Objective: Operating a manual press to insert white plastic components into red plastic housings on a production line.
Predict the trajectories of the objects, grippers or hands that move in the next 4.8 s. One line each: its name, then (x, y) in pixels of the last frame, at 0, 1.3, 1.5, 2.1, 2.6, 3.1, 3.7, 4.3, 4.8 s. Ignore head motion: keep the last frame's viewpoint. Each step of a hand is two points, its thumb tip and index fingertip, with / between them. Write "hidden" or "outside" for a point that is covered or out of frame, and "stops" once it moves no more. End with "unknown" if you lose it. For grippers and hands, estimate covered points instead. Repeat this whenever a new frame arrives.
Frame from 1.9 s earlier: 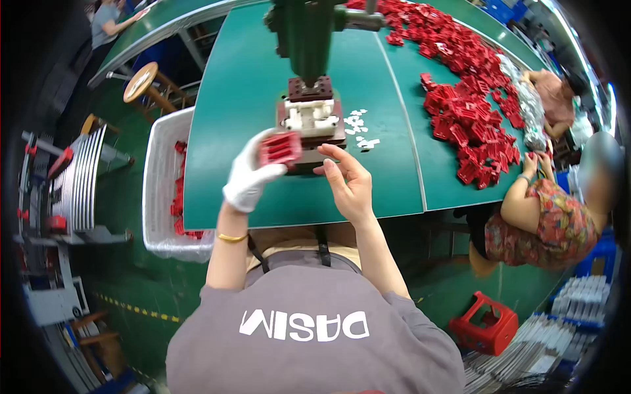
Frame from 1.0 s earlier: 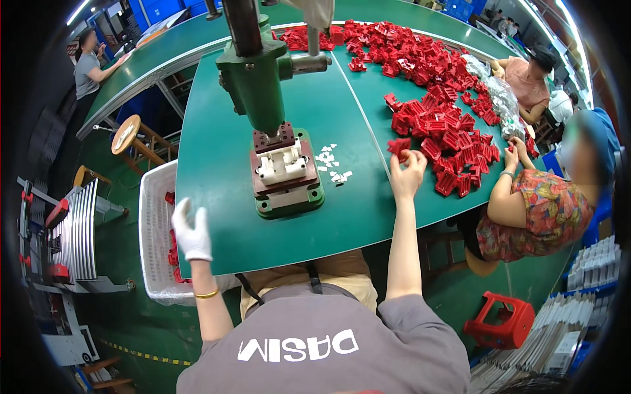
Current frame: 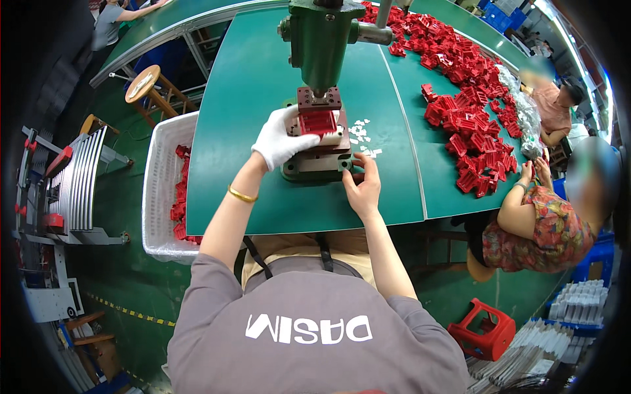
red plastic housing: (317, 123) (313, 128) (313, 128) (313, 128) (314, 118) (304, 106) (299, 166) (292, 171) (303, 166)
cloth-wrapped press lever: (385, 9) (384, 84) (381, 126) (382, 92) outside outside stops
left hand: (319, 138)/(314, 108) (289, 194)/(273, 162) (298, 200)/(287, 168) (295, 192)/(280, 160) (307, 142)/(293, 106) (327, 126)/(321, 99) (307, 186)/(299, 142) (294, 186)/(295, 143) (306, 184)/(294, 145)

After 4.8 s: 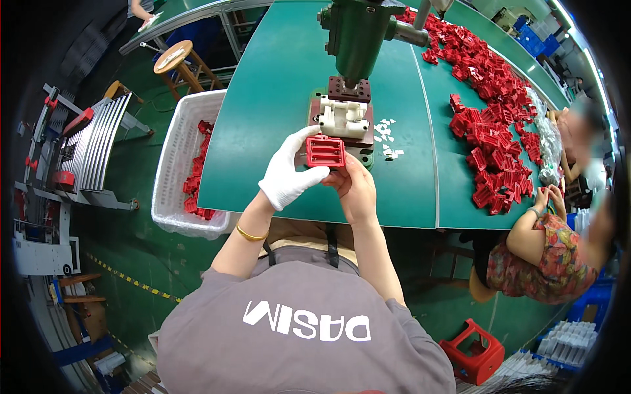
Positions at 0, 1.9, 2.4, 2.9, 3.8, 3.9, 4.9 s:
red plastic housing: hidden (496, 132) (496, 132) (496, 132) (447, 125) (445, 126) (378, 160)

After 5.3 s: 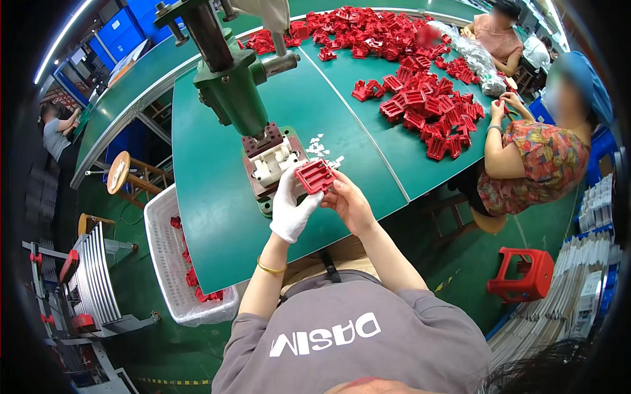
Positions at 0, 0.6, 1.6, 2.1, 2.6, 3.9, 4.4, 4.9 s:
red plastic housing: (315, 177) (334, 179) (313, 202) (306, 200) (280, 168) (275, 159) stops
cloth-wrapped press lever: (270, 12) (270, 12) (270, 12) (270, 12) (270, 12) (270, 12) (270, 12) outside
left hand: (321, 193)/(304, 162) (329, 203)/(320, 183) (314, 221)/(301, 187) (307, 217)/(293, 183) (284, 184)/(269, 154) (271, 174)/(261, 150) (256, 205)/(240, 182) (270, 245)/(259, 224)
right hand: (337, 180)/(324, 170) (326, 189)/(338, 168) (321, 217)/(317, 185) (320, 211)/(317, 176) (332, 199)/(332, 192) (328, 204)/(329, 197) (333, 23)/(336, 9) outside

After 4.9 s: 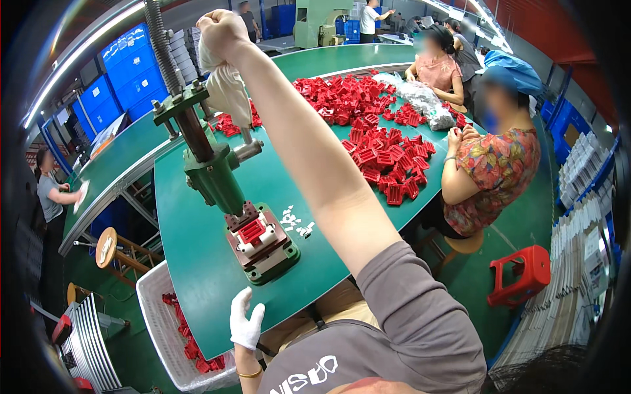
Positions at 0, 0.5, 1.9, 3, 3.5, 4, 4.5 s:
left hand: (261, 307)/(247, 291) (276, 303)/(264, 286) (280, 306)/(275, 290) (284, 307)/(279, 292) stops

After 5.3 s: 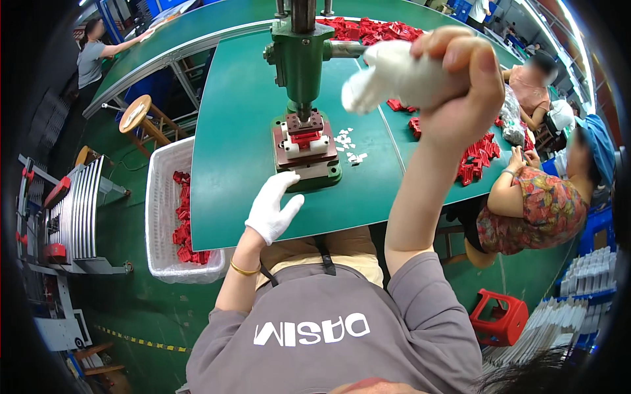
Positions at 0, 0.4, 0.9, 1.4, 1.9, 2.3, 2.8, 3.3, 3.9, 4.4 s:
red plastic housing: (306, 138) (306, 138) (306, 138) (306, 138) (308, 134) (292, 133) (305, 166) (304, 169) (239, 167) (169, 214)
cloth-wrapped press lever: (385, 75) (369, 131) (386, 64) (388, 66) (365, 5) (358, 17) stops
left hand: (300, 200)/(296, 179) (306, 212)/(303, 193) (297, 199)/(294, 179) (290, 184)/(281, 162) (315, 145)/(304, 124) (297, 145)/(285, 121) (311, 180)/(294, 146) (311, 189)/(295, 150) (241, 178)/(234, 155) (174, 210)/(159, 210)
right hand: (485, 46)/(447, 53) (396, 189)/(387, 198) (475, 37)/(446, 49) (475, 49)/(455, 44) outside (340, 146)/(333, 141) (325, 166)/(313, 156) (321, 174)/(317, 158) (310, 118)/(326, 85) (301, 126)/(309, 102)

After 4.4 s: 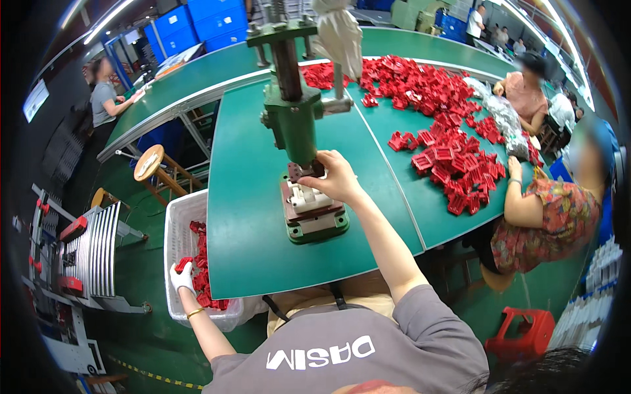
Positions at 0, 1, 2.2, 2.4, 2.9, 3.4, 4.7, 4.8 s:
red plastic housing: (422, 163) (414, 164) (359, 201) (342, 214) (318, 225) (310, 188) (302, 201) (302, 201)
cloth-wrapped press lever: (338, 39) (338, 39) (338, 39) (338, 39) (338, 39) (338, 39) (361, 173) (361, 174)
left hand: (190, 262)/(175, 261) (215, 247)/(204, 234) (329, 236)/(320, 204) (332, 233)/(323, 196) (321, 244)/(311, 212) (312, 195)/(307, 177) (296, 254)/(288, 236) (298, 254)/(290, 236)
right hand: (302, 181)/(308, 156) (405, 170)/(411, 167) (342, 215)/(360, 183) (326, 234)/(340, 197) (325, 240)/(328, 204) (341, 220)/(341, 209) (421, 217)/(401, 214) (416, 219)/(398, 217)

